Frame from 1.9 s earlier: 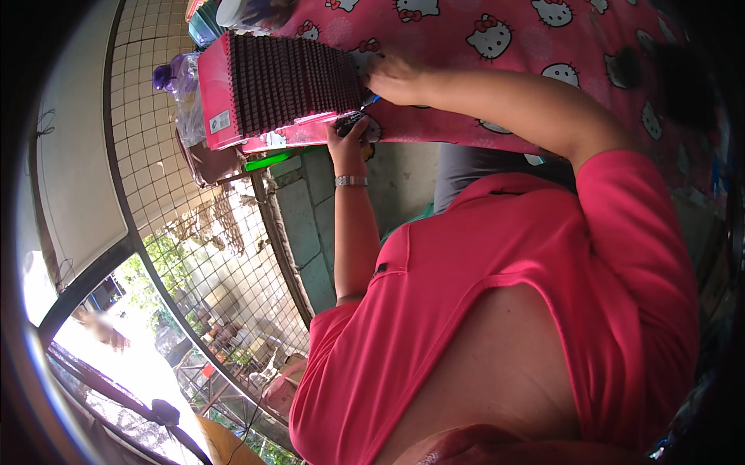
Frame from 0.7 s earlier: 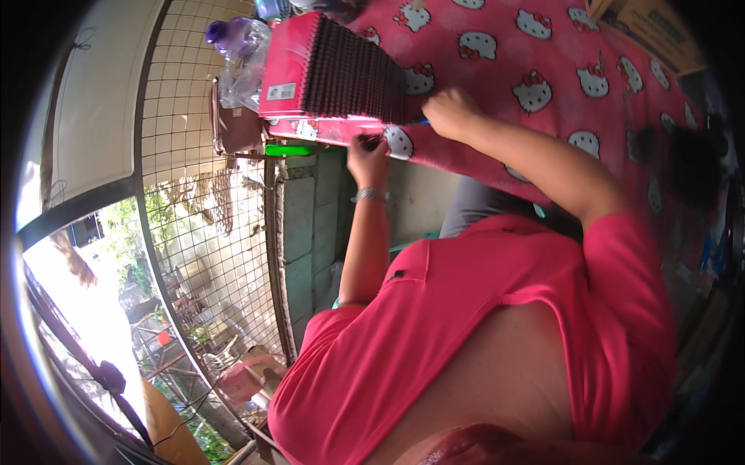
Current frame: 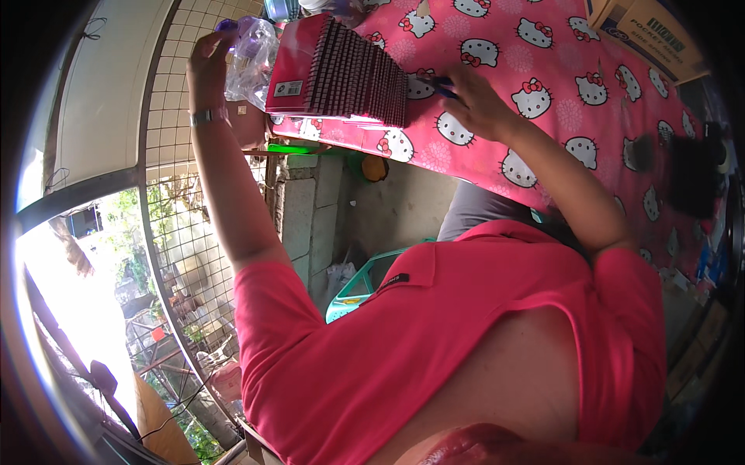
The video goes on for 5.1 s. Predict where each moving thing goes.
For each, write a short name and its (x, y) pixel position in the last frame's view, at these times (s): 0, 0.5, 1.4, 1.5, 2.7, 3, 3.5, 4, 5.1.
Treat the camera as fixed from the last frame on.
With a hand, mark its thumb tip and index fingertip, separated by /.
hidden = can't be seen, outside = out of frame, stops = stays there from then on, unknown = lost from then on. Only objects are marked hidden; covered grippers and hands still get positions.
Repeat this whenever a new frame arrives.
stack of pink spiral notebooks: (335, 76) (326, 76) (331, 79) (331, 79) (329, 76) (329, 76) (328, 77) (328, 77) (321, 83)
blue-handled cutting pliers: (440, 86) (346, 120) (358, 119) (369, 135) (369, 110) stops
left hand: (231, 40)/(222, 35) (315, 75)/(306, 59) (318, 96)/(315, 62) (318, 97)/(314, 63) (328, 100)/(317, 56) (325, 101)/(314, 55) (322, 100)/(313, 56) (322, 100)/(312, 56) (275, 45)/(268, 38)
right hand: (436, 107)/(435, 82) (347, 132)/(327, 92) (354, 141)/(346, 116) (355, 146)/(347, 124) (361, 122)/(362, 100) (366, 127)/(365, 105) (372, 125)/(367, 102) (374, 124)/(370, 103) (377, 129)/(367, 103)

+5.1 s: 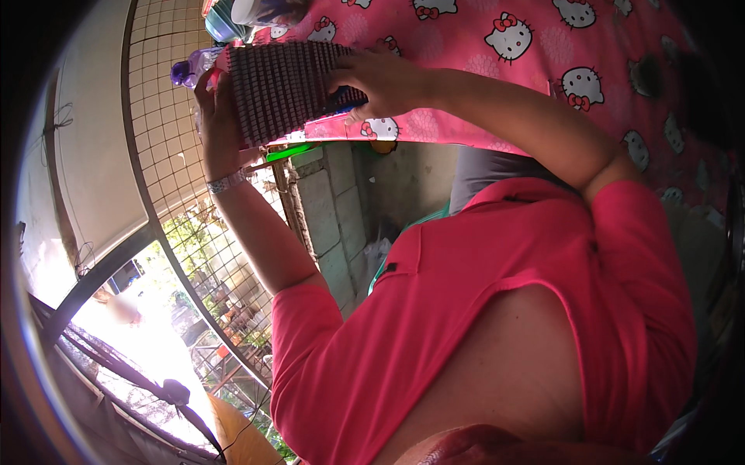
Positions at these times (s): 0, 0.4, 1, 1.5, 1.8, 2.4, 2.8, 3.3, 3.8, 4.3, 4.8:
blue-handled cutting pliers: (343, 101) (344, 102) (346, 102) (352, 97) (360, 96) (365, 99) (370, 100) (372, 99) (376, 98) stops
right hand: (353, 115)/(335, 92) (346, 114)/(345, 101) (349, 116)/(336, 98) (348, 104)/(346, 91) (357, 111)/(358, 98) (364, 109)/(356, 89) (362, 108)/(364, 93) (373, 107)/(359, 87) (376, 110)/(371, 93) (383, 114)/(374, 94) (381, 115)/(370, 93)

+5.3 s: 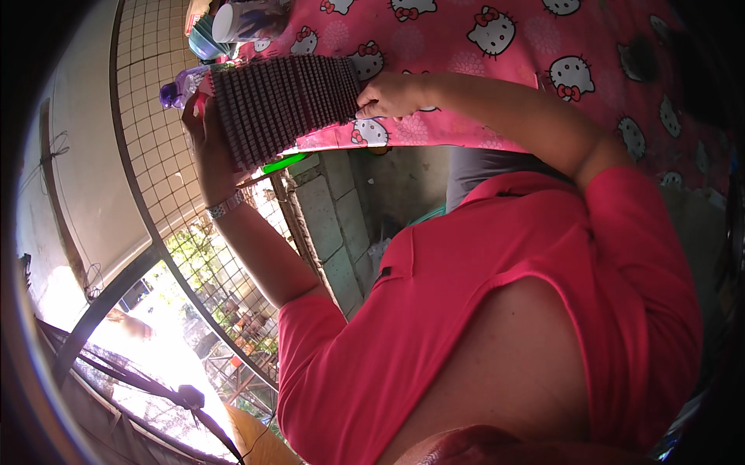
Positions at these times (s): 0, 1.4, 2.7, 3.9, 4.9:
blue-handled cutting pliers: (368, 107) (374, 96) (375, 95) (402, 91) (424, 61)
left hand: (206, 98)/(202, 90) (206, 96)/(202, 88) (207, 99)/(202, 93) (208, 93)/(205, 85) (221, 129)/(235, 107)
right hand: (371, 130)/(369, 114) (378, 117)/(374, 103) (386, 116)/(380, 100) (379, 111)/(383, 97) (427, 75)/(415, 51)

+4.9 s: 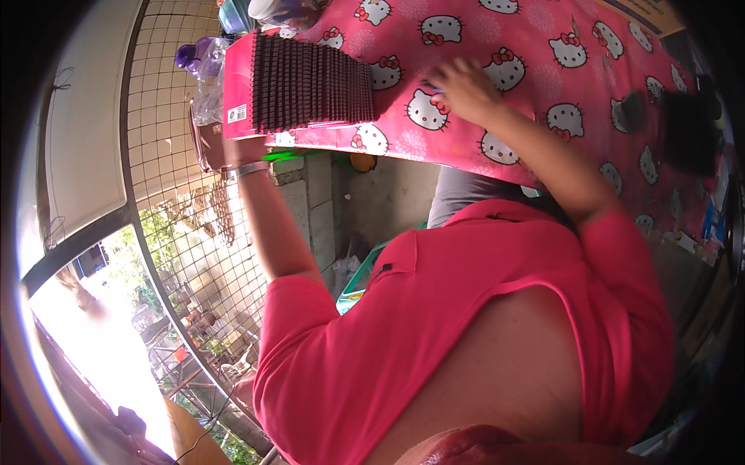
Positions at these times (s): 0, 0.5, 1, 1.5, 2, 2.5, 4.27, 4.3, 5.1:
stack of pink spiral notebooks: (293, 86) (295, 92) (304, 58) (305, 55) (339, 62) (352, 50) (338, 56) stops
blue-handled cutting pliers: (433, 87) (490, 82) (513, 106) (515, 108) (521, 104) (535, 91) (380, 72) (385, 70) (388, 78)
left hand: (228, 106)/(246, 89) (308, 126)/(327, 111) (349, 100)/(358, 89) (288, 98)/(311, 81) (338, 119)/(364, 111) (374, 125)/(389, 115) (341, 102)/(342, 104) (340, 103)/(342, 105) (355, 111)/(355, 109)
right hand: (433, 100)/(427, 76) (491, 98)/(492, 70) (509, 117)/(514, 89) (512, 119)/(518, 92) (522, 117)/(528, 91) (524, 97)/(541, 65) (420, 58)/(402, 48) (420, 55)/(400, 43) (411, 60)/(405, 52)

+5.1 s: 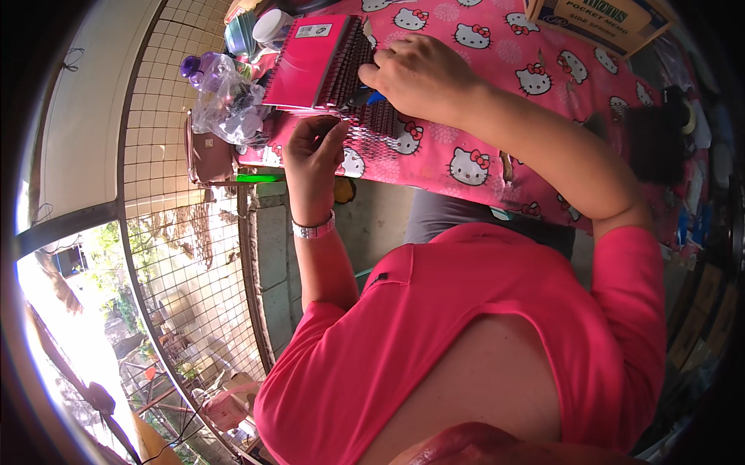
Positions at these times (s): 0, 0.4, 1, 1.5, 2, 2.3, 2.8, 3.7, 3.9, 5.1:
blue-handled cutting pliers: (370, 98) (372, 99) (379, 99) (385, 100) (380, 108) (376, 109) (378, 112) (383, 124) (395, 117) (388, 126)
bunch of black wire offcuts: (319, 138) (324, 137) (322, 133) (324, 131) (333, 136) (330, 135) (333, 137) (343, 142) (336, 144) (347, 144)
left hand: (340, 124)/(340, 123) (344, 125)/(343, 125) (342, 127)/(342, 127) (343, 129)/(343, 129) (358, 130)/(355, 129) (354, 131)/(351, 131) (352, 136)/(348, 134) (364, 141)/(359, 141) (358, 137)/(351, 142) (368, 141)/(361, 141)
right hand: (390, 84)/(386, 76) (391, 84)/(385, 75) (401, 94)/(395, 82) (399, 89)/(396, 83) (394, 105)/(381, 84) (400, 103)/(397, 93) (401, 106)/(395, 95) (403, 116)/(400, 107) (410, 107)/(408, 104) (410, 116)/(408, 112)

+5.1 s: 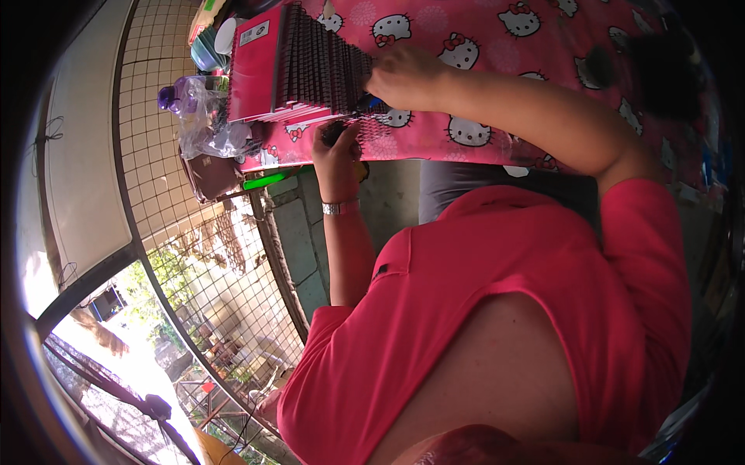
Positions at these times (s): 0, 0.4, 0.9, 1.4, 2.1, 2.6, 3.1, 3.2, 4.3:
blue-handled cutting pliers: (370, 103) (372, 106) (376, 107) (380, 105) (382, 106) (384, 106) (389, 104) (386, 110) (387, 112)
bunch of black wire offcuts: (333, 133) (339, 132) (342, 133) (344, 131) (344, 132) (349, 133) (353, 131) (356, 132) (363, 128)
left hand: (354, 124)/(346, 126) (359, 128)/(351, 123) (362, 130)/(352, 123) (365, 126)/(355, 123) (365, 129)/(355, 124) (369, 126)/(358, 124) (372, 127)/(364, 123) (378, 130)/(368, 124) (382, 125)/(370, 122)
right hand: (391, 88)/(388, 84) (383, 87)/(380, 85) (395, 92)/(391, 88) (394, 90)/(395, 89) (391, 87)/(396, 86) (390, 88)/(391, 84) (398, 89)/(396, 86) (394, 93)/(391, 90) (403, 96)/(405, 94)

